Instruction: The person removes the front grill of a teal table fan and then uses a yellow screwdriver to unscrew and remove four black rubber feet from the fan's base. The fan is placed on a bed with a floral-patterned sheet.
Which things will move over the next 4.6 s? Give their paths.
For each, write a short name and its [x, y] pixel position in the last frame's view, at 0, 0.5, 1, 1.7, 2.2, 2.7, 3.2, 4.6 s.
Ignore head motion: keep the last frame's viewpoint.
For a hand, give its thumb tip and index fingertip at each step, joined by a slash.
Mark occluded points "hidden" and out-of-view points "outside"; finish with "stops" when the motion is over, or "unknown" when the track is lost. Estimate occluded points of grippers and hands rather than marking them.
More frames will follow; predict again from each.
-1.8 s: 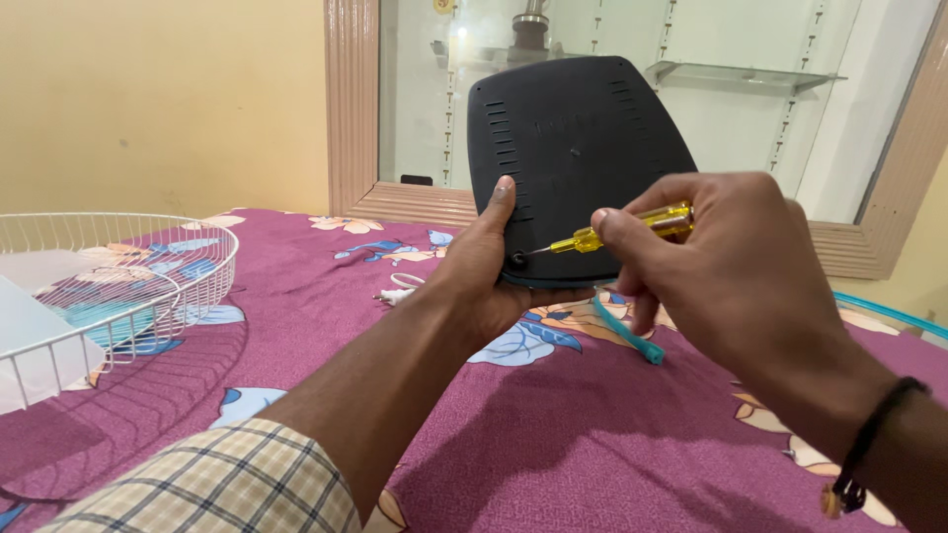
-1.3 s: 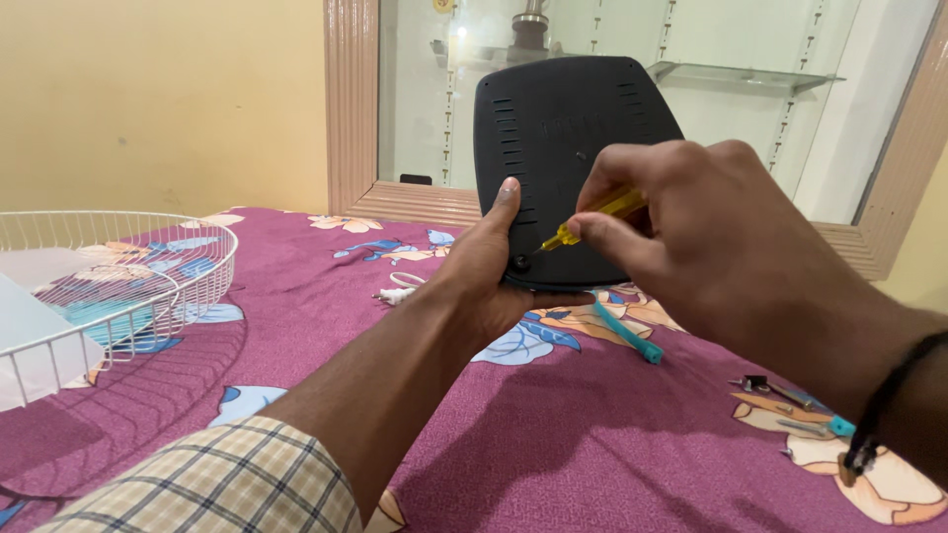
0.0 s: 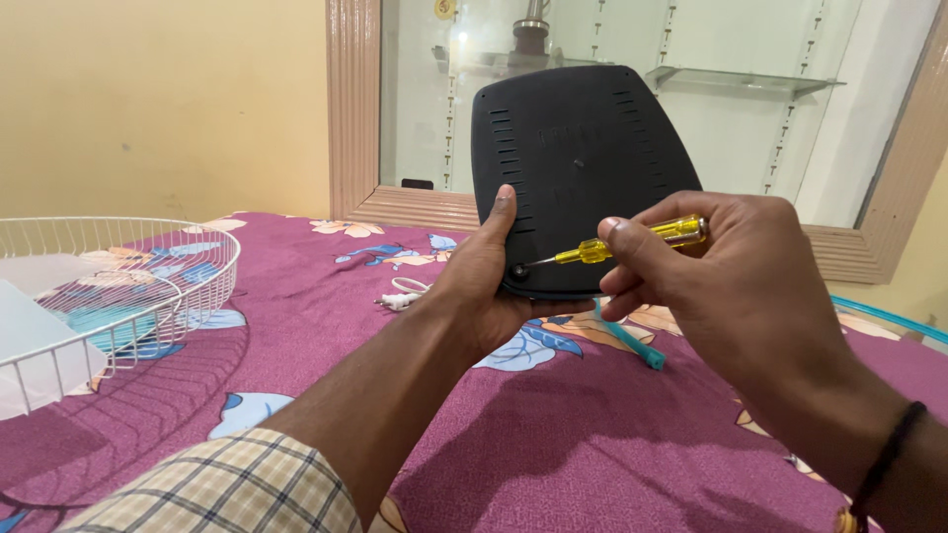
teal table fan with black base: [578, 175] [578, 177] [573, 173] [579, 178] [585, 175] [582, 178] [542, 164] [557, 166]
yellow screwdriver: [616, 244] [598, 245] [587, 232] [595, 244] [582, 257] [628, 217] [621, 218] [607, 220]
left hand: [501, 190]/[560, 212] [497, 193]/[556, 214] [500, 196]/[556, 218] [501, 197]/[561, 220] [523, 203]/[572, 233] [501, 188]/[566, 204] [477, 194]/[519, 198] [503, 193]/[551, 208]
right hand: [611, 228]/[610, 249] [577, 256]/[585, 245] [588, 248]/[572, 232] [572, 248]/[588, 241] [585, 263]/[576, 259] [649, 205]/[650, 218] [651, 191]/[646, 237] [596, 218]/[608, 231]

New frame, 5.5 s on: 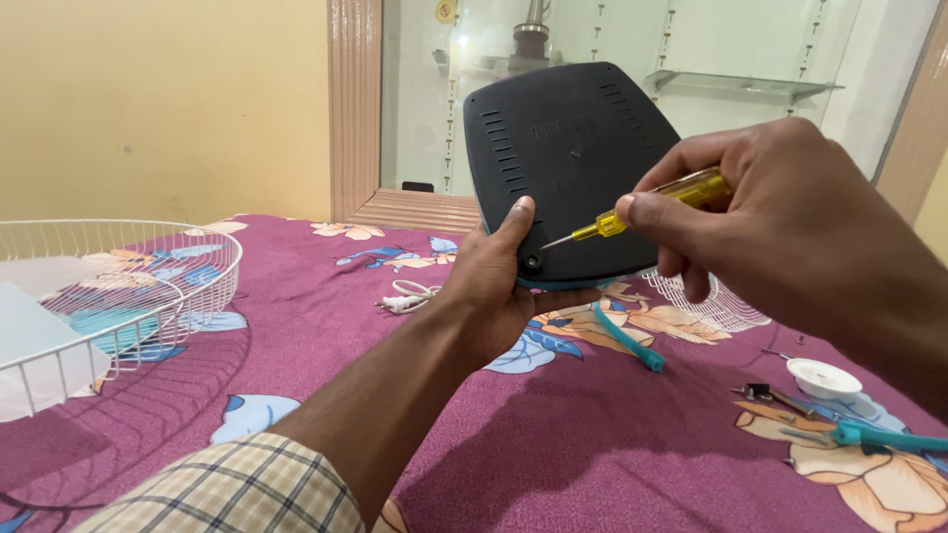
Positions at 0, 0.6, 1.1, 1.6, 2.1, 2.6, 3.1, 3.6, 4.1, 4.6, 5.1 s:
teal table fan with black base: [575, 169] [575, 169] [576, 170] [578, 173] [581, 172] [568, 165] [569, 166] [565, 167] [565, 166] [567, 167] [550, 160]
yellow screwdriver: [630, 215] [619, 231] [612, 225] [610, 211] [604, 220] [594, 211] [634, 212] [618, 233] [618, 222] [607, 227] [582, 202]
right hand: [620, 206]/[637, 223] [624, 221]/[635, 242] [603, 226]/[622, 227] [609, 218]/[624, 219] [603, 213]/[629, 228] [596, 214]/[591, 217] [645, 191]/[651, 218] [617, 215]/[626, 243] [619, 206]/[625, 231] [600, 212]/[618, 236] [570, 211]/[582, 203]

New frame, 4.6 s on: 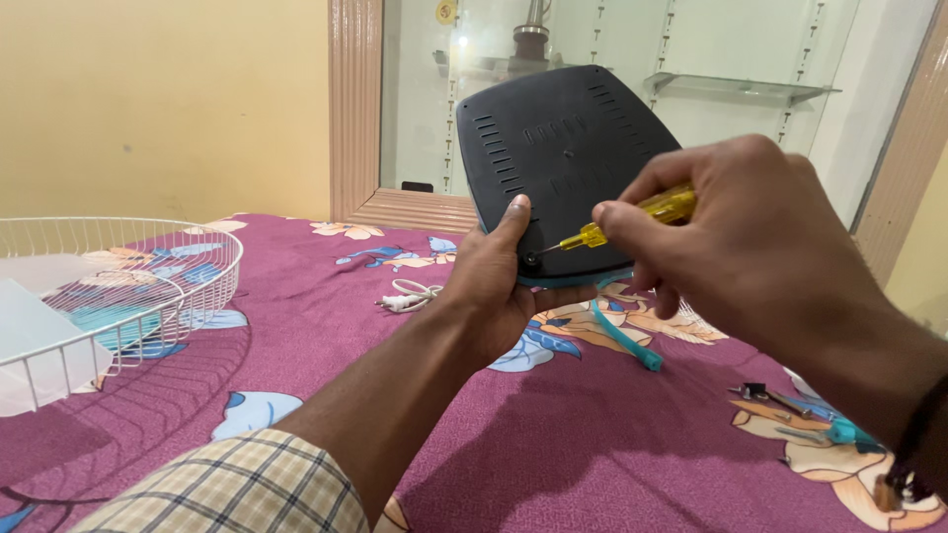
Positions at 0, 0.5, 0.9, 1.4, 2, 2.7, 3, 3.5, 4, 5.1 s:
teal table fan with black base: [570, 169] [553, 162] [569, 168] [568, 169] [556, 167] [590, 176] [586, 178] stops
yellow screwdriver: [610, 228] [585, 203] [617, 208] [621, 222] [587, 201] [653, 170] [643, 230] [631, 248] [625, 247] [600, 228]
right hand: [604, 213]/[622, 237] [574, 212]/[586, 204] [630, 215]/[625, 203] [623, 227]/[624, 226] [586, 211]/[587, 200] [677, 188]/[651, 168] [673, 227]/[670, 237] [638, 226]/[652, 260] [631, 229]/[642, 259] [599, 248]/[585, 223]

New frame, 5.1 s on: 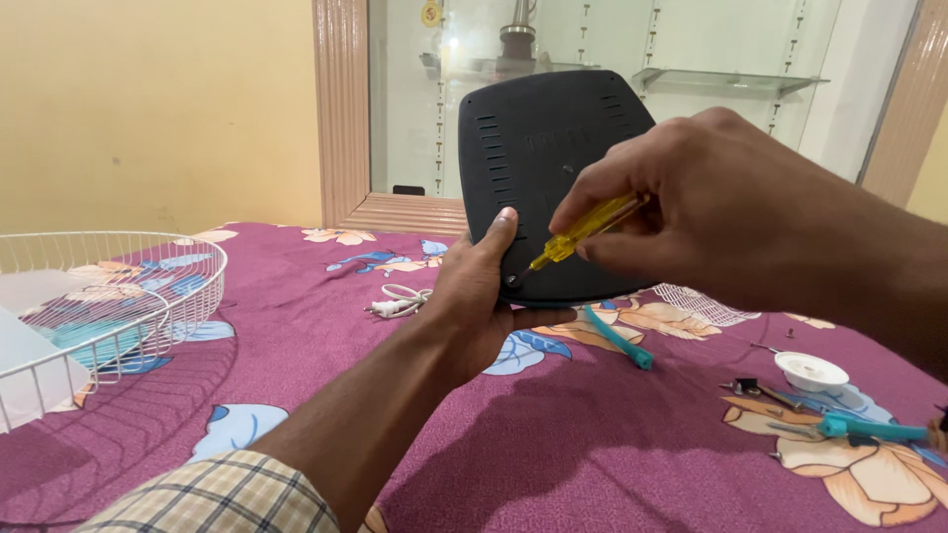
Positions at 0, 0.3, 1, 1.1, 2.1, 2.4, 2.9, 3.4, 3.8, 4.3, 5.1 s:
teal table fan with black base: [563, 179] [567, 183] [553, 174] [557, 174] [576, 180] [575, 179] [577, 180] [556, 180] [590, 185] stops
yellow screwdriver: [581, 231] [598, 219] [632, 224] [630, 224] [603, 233] [593, 235] [586, 220] [580, 226] [614, 199] [621, 240] [615, 241]
left hand: [503, 211]/[540, 231] [502, 209]/[544, 228] [481, 204]/[535, 219] [486, 203]/[537, 221] [500, 200]/[538, 214] [499, 199]/[538, 214] [506, 203]/[539, 214] [518, 207]/[542, 221] [515, 206]/[538, 216] stops
right hand: [580, 252]/[566, 227] [609, 226]/[592, 207] [649, 210]/[653, 228] [644, 204]/[646, 227] [607, 212]/[607, 231] [590, 218]/[600, 234] [583, 209]/[611, 215] [570, 246]/[578, 226] [639, 214]/[626, 198] [636, 223]/[638, 237] [630, 231]/[638, 233]

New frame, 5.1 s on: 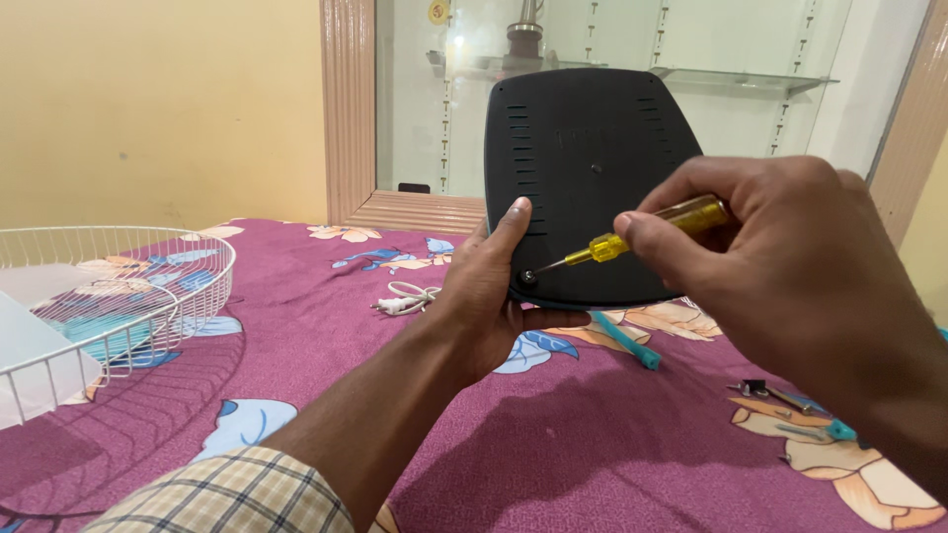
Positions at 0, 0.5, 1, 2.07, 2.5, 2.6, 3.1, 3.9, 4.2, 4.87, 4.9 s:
teal table fan with black base: [595, 182] [569, 175] [574, 174] [570, 175] [572, 179] [563, 174] [578, 179] [580, 176] [580, 177] [574, 177] [572, 177]
yellow screwdriver: [625, 238] [594, 229] [633, 204] [610, 235] [593, 217] [586, 212] [617, 195] [626, 246] [617, 233] [597, 216] [598, 214]
left hand: [518, 200]/[549, 209] [518, 201]/[550, 217] [500, 197]/[542, 214] [499, 200]/[536, 218] [506, 201]/[540, 213] stops
right hand: [641, 228]/[648, 231] [603, 247]/[598, 223] [655, 191]/[655, 202] [622, 223]/[635, 233] [599, 223]/[605, 214] [595, 226]/[593, 209] [631, 202]/[619, 170] [640, 227]/[652, 254] [633, 225]/[649, 233] [608, 233]/[593, 213] [610, 230]/[591, 210]

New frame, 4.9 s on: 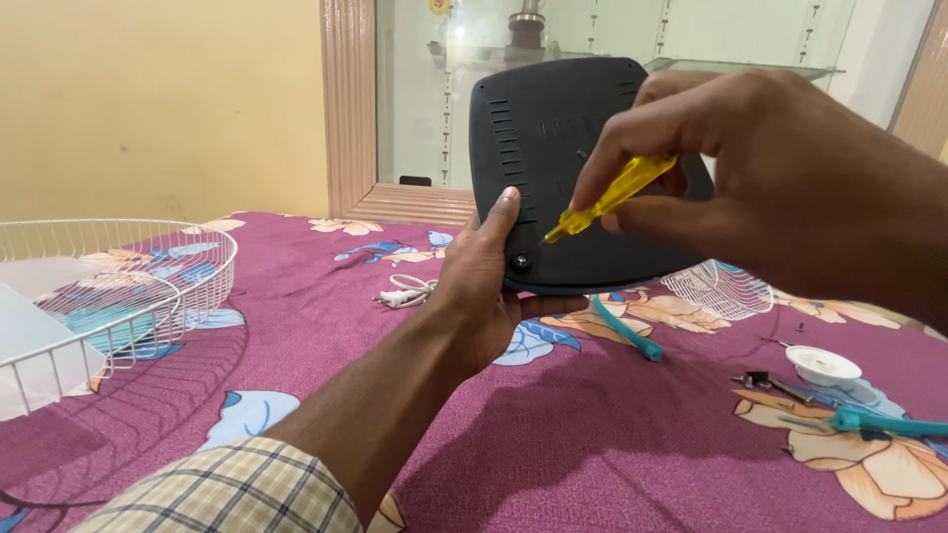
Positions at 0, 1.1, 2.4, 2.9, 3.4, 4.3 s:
teal table fan with black base: [573, 167] [578, 175] [587, 182] [595, 185] [600, 185] [590, 232]
yellow screwdriver: [600, 203] [621, 392] stops
black rubber foot with screw: [520, 262] [520, 262] [525, 278] [527, 282] [529, 281] [556, 286]
left hand: [508, 192]/[541, 206] [496, 196]/[537, 215] [502, 200]/[536, 226] [508, 206]/[525, 210] [511, 202]/[533, 210] [496, 234]/[534, 249]
right hand: [611, 220]/[593, 200] [644, 395]/[642, 378] [529, 294]/[534, 274] [525, 302]/[533, 282] [528, 289]/[537, 288] [560, 293]/[559, 290]

